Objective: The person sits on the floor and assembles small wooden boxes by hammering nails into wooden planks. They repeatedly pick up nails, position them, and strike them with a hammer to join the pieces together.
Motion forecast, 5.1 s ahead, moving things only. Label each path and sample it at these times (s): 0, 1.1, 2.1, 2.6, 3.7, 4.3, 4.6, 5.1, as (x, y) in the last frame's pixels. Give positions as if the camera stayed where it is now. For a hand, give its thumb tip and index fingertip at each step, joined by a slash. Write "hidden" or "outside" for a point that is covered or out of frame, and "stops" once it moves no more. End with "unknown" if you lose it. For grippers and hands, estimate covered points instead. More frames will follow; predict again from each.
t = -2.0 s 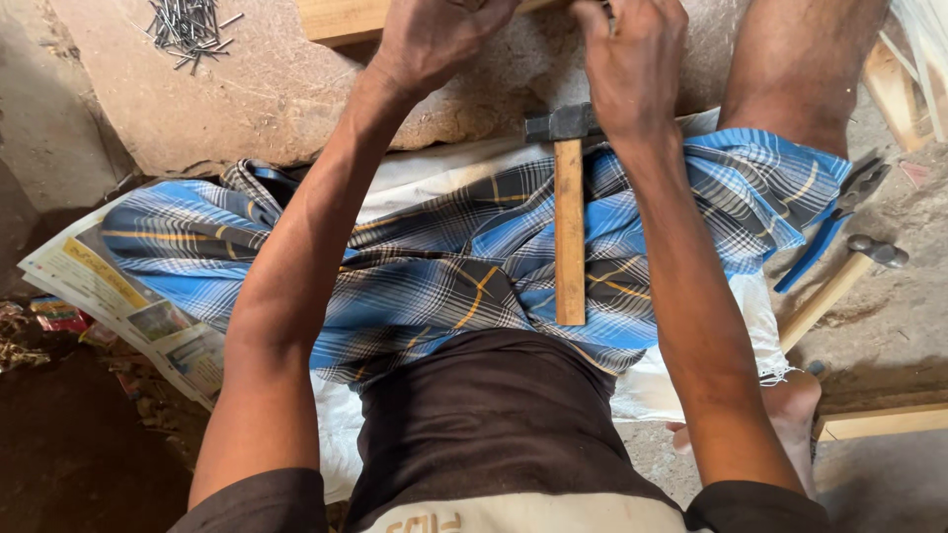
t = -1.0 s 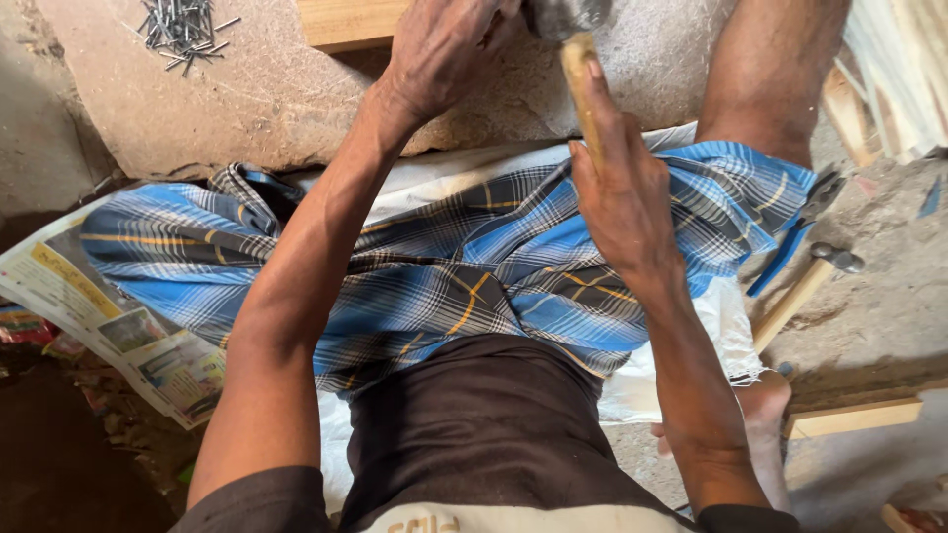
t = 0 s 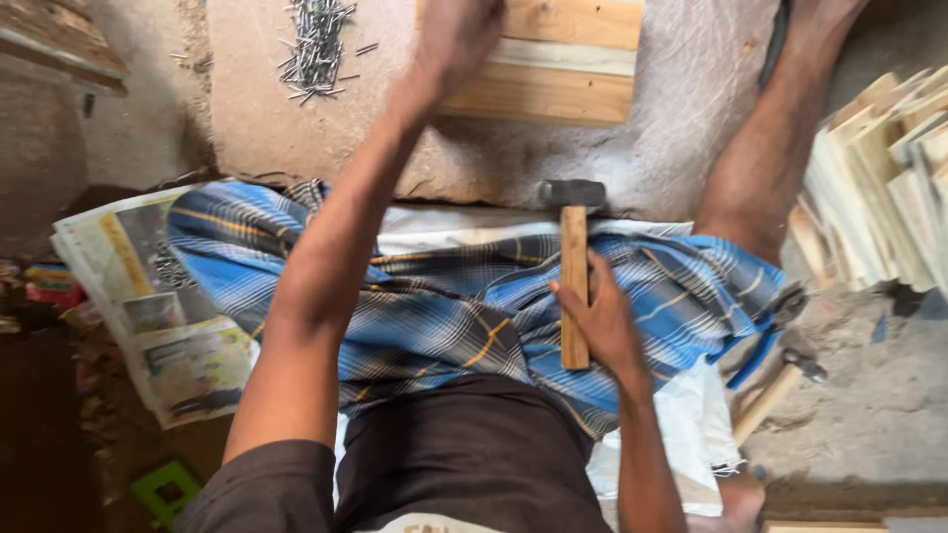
wooden-handled hammer with block head: (573, 255) (582, 275) (636, 179) (646, 132) (605, 109) (625, 112) (590, 144) (658, 45)
small wooden plank box: (530, 56) (543, 79) (523, 96) (523, 97) (537, 61) (537, 51) (587, 18) outside
left hand: (487, 23)/outside (365, 44)/(363, 49) (581, 84)/(575, 63) (575, 87)/(575, 75) (532, 135)/(552, 101) (504, 57)/(492, 19) (537, 38)/outside (535, 55)/outside
right hand: (559, 280)/(589, 238) (581, 134)/(587, 137) (604, 240)/(658, 188) (626, 190)/(668, 142) (604, 175)/(625, 121) (603, 184)/(646, 124) (581, 206)/(618, 149) (666, 162)/(704, 102)

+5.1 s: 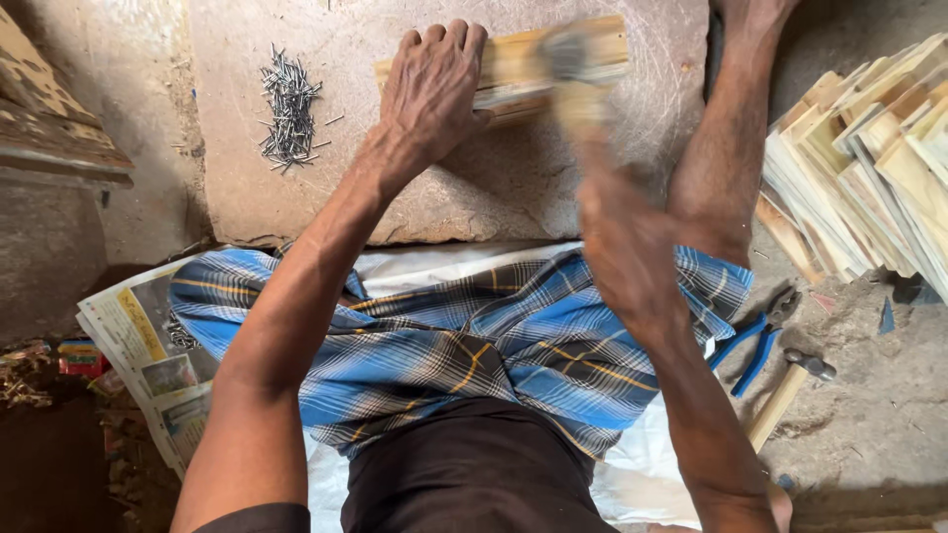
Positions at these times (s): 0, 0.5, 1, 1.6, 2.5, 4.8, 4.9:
wooden-handled hammer with block head: (578, 101) (560, 269) (565, 276) (565, 276) (565, 276) (560, 199) (577, 208)
small wooden plank box: (501, 71) (472, 90) (495, 85) (466, 104) (455, 109) (417, 150) (429, 154)
left hand: (481, 119)/(472, 43) (595, 72)/(630, 43) (405, 127)/(384, 90) (395, 157)/(381, 163) (360, 147)/(343, 134) (501, 163)/(502, 152) (496, 161)/(500, 152)
right hand: (603, 200)/(619, 147) (554, 285)/(574, 241) (567, 154)/(582, 128) (549, 158)/(567, 161) (555, 159)/(564, 163) (555, 248)/(564, 196) (559, 251)/(576, 198)

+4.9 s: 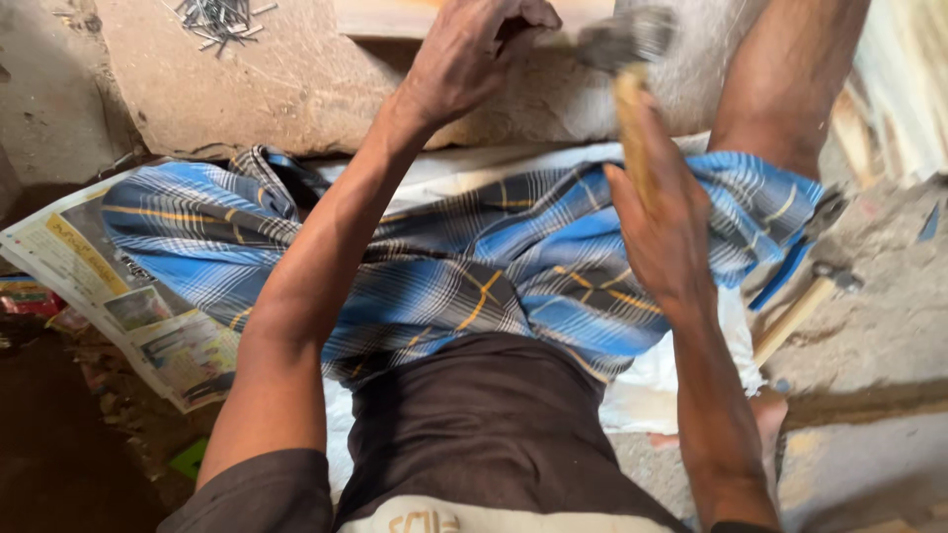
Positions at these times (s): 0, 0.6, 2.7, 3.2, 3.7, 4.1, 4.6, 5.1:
wooden-handled hammer with block head: (633, 107) (865, 137) (601, 149) (667, 109) (725, 106) (690, 57) (608, 150) (627, 178)
small wooden plank box: (422, 18) (465, 16) hidden hidden (477, 38) (479, 21) (496, 4) outside
left hand: (520, 30)/(527, 16) (476, 10)/outside unknown
right hand: (607, 172)/(647, 98) (679, 172)/(718, 122) (569, 186)/(599, 136) (619, 158)/(704, 100) (641, 185)/(723, 129) (645, 135)/(713, 73) (589, 211)/(637, 145) (530, 61)/(575, 20)

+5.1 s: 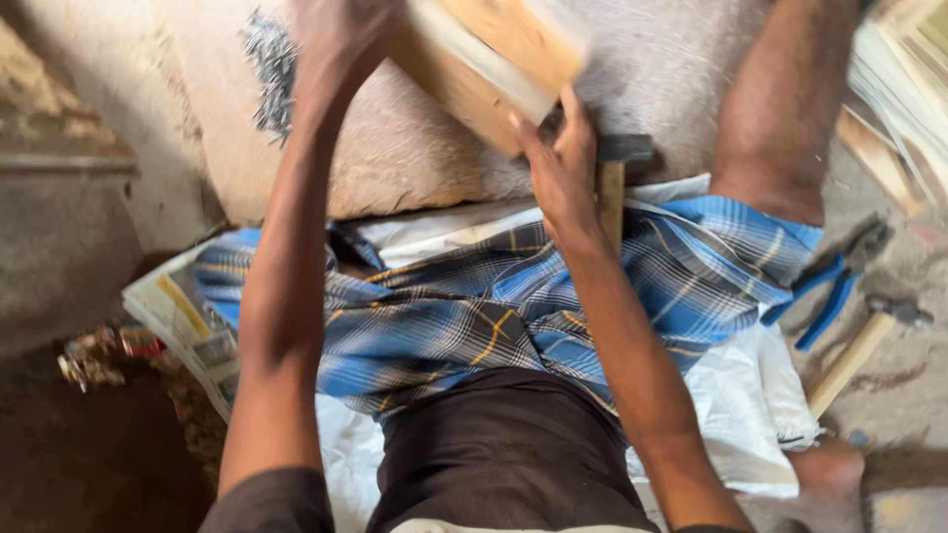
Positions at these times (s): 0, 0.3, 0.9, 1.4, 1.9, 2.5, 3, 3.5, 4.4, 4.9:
wooden-handled hammer with block head: (612, 200) (612, 200) (618, 209) (627, 159) (643, 184) (636, 151) (623, 136) (608, 183) (609, 197) (607, 64)
small wooden plank box: (486, 62) (498, 38) (535, 53) (535, 53) (535, 53) (514, 55) (485, 64) (441, 56) (440, 70) (446, 66)
left hand: (367, 17)/outside (313, 75)/(292, 40) (272, 71)/(268, 66) (253, 62)/(260, 39) (388, 55)/(398, 29) (546, 16)/(556, 18) (556, 37)/(555, 36) outside (548, 24)/(546, 8) (552, 22)/(543, 12)
right hand: (514, 117)/(557, 79) (555, 118)/(599, 74) (583, 214)/(635, 154) (598, 168)/(653, 112) (620, 192)/(665, 138) (606, 161)/(650, 104) (590, 148)/(627, 84) (582, 205)/(611, 145) (581, 237)/(626, 174) (604, 144)/(627, 75)

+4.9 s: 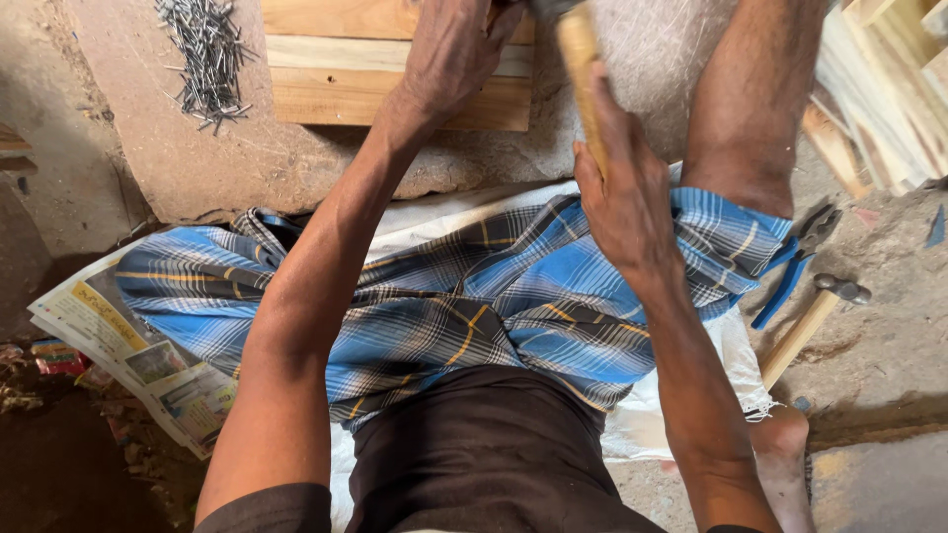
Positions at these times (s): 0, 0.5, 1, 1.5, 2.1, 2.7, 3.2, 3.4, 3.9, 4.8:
wooden-handled hammer with block head: (582, 67) (617, 81) (589, 55) (641, 80) (583, 147) (617, 94) (761, 122) (563, 74) (565, 99) (582, 168)
left hand: (517, 11)/outside (502, 18)/(496, 9) (204, 102)/(187, 98) (177, 77)/(184, 72) (501, 33)/(506, 19) (511, 25)/(497, 5) (428, 31)/(430, 12) (216, 44)/(208, 31) (209, 97)/(206, 98) (508, 49)/(523, 42)
right hand: (577, 151)/(604, 78) (595, 154)/(631, 75) (602, 160)/(628, 93) (604, 189)/(643, 147) (569, 230)/(604, 173) (589, 181)/(638, 130) (657, 202)/(756, 164) (580, 178)/(596, 109) (581, 192)/(601, 153) (562, 234)/(601, 177)

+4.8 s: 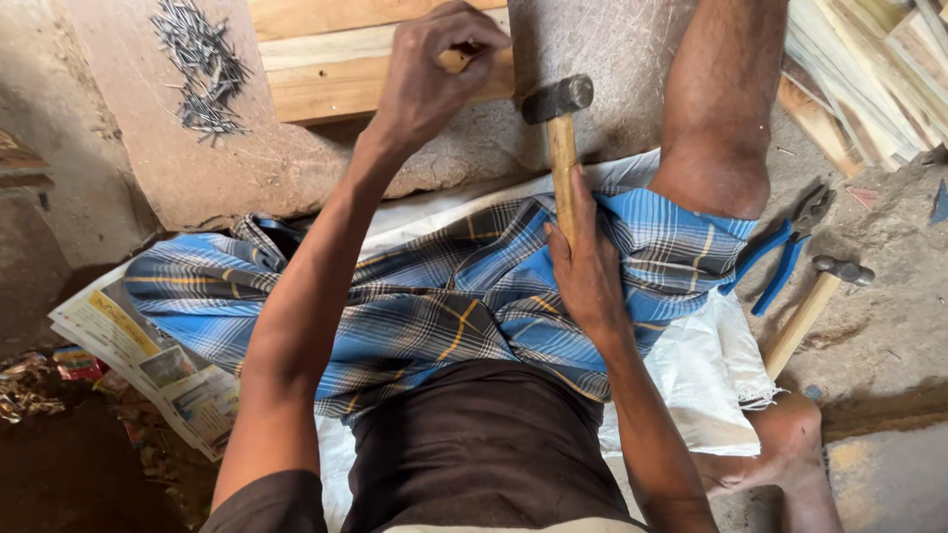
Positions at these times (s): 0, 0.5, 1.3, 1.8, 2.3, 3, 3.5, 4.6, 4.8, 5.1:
wooden-handled hammer with block head: (563, 155) (590, 104) (551, 69) (564, 84) (586, 128) (554, 209) (569, 205) (602, 113) (571, 104) (567, 119)
small wooden plank box: (378, 52) (377, 64) (389, 58) hidden hidden (369, 22) (389, 42) (377, 18) (374, 27) (365, 29)
left hand: (486, 44)/(500, 36) (496, 41)/(492, 25) (448, 68)/(418, 37) unknown
right hand: (547, 223)/(581, 163) (568, 192)/(612, 127) (562, 152)/(574, 93) (568, 174)/(603, 106) (564, 206)/(601, 151) (460, 97)/(501, 28) (536, 221)/(589, 168) (567, 119)/(622, 67) (545, 110)/(585, 40) (546, 132)/(584, 60)

